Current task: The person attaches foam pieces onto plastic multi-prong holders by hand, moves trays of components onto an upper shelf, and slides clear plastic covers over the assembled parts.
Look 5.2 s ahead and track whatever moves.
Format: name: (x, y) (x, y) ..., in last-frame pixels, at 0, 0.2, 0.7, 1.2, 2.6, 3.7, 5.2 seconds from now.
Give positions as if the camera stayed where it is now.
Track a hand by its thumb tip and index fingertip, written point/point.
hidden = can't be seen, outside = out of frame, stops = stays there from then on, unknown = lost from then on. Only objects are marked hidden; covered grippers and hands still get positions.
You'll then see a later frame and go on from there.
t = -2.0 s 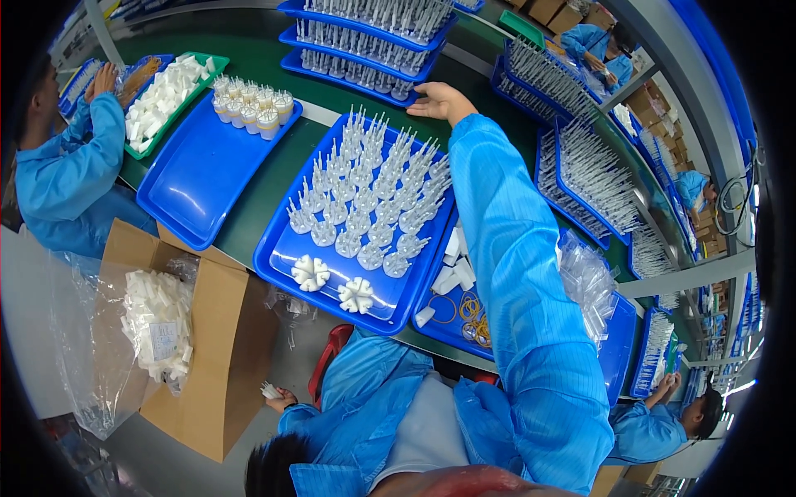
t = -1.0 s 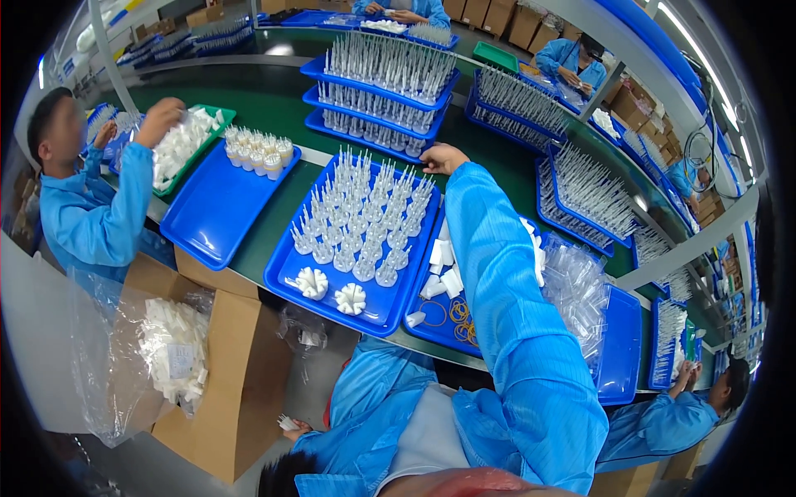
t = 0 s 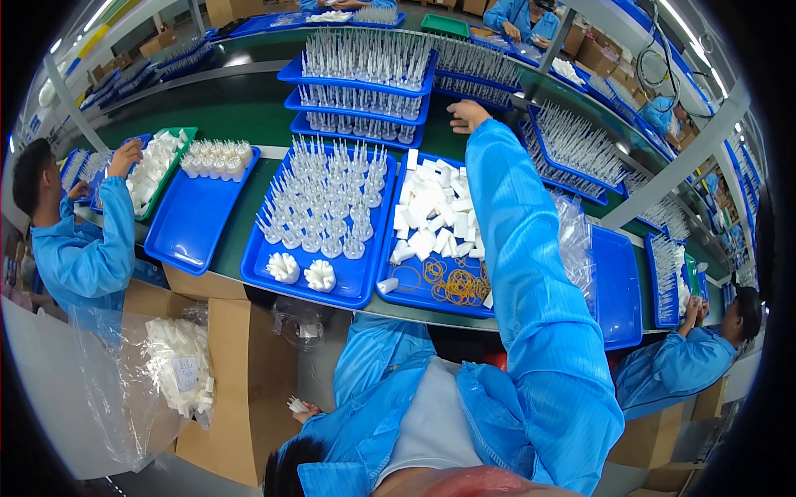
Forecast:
multi-prong holder with white foam pieces: (297, 405) (295, 407) (300, 400) (310, 376) (430, 332) (439, 325) (447, 323)
clear plastic tube cover: hidden hidden hidden hidden (443, 306) (483, 303) (482, 316)
left hand: (285, 405)/(291, 399) (286, 410)/(292, 404) (283, 388)/(292, 382) (298, 350)/(313, 349) (440, 315)/(444, 289) (427, 315)/(430, 273) (453, 337)/(447, 314)
right hand: (449, 109)/(460, 102) (456, 86)/(463, 84) (508, 65)/(509, 51) (553, 322)/(516, 298) (454, 311)/(448, 296) (498, 305)/(492, 285) (484, 330)/(491, 302)

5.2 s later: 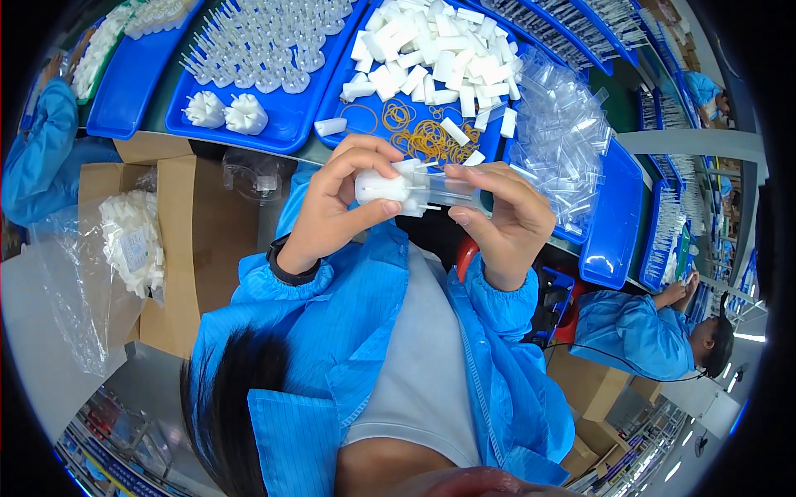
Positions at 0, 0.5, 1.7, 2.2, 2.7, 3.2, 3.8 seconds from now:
multi-prong holder with white foam pieces: (393, 189) (396, 192) (391, 191) (386, 191) (378, 215) (405, 233) (392, 186)
clear plastic tube cover: (445, 190) (443, 197) (444, 194) (446, 200) (437, 212) (494, 188) (534, 173)
left hand: (399, 211)/(395, 176) (400, 214)/(399, 185) (400, 210)/(399, 186) (400, 211)/(402, 175) (328, 193)/(380, 184) (363, 212)/(406, 203) (361, 188)/(384, 159)
right hand: (445, 212)/(462, 171) (440, 217)/(468, 169) (451, 214)/(466, 176) (444, 219)/(464, 186) (434, 235)/(448, 203) (457, 226)/(448, 204) (529, 179)/(538, 166)

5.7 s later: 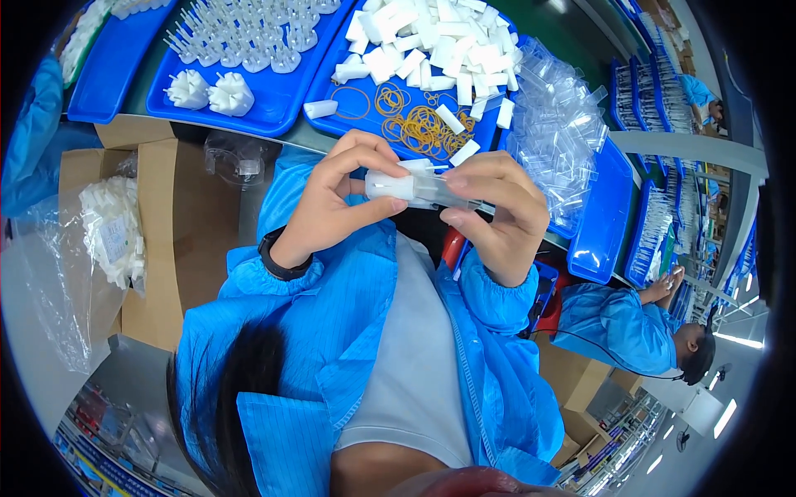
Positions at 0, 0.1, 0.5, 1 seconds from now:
right hand: (446, 208)/(452, 182) (452, 203)/(458, 178) (438, 198)/(452, 174) (448, 207)/(471, 166)

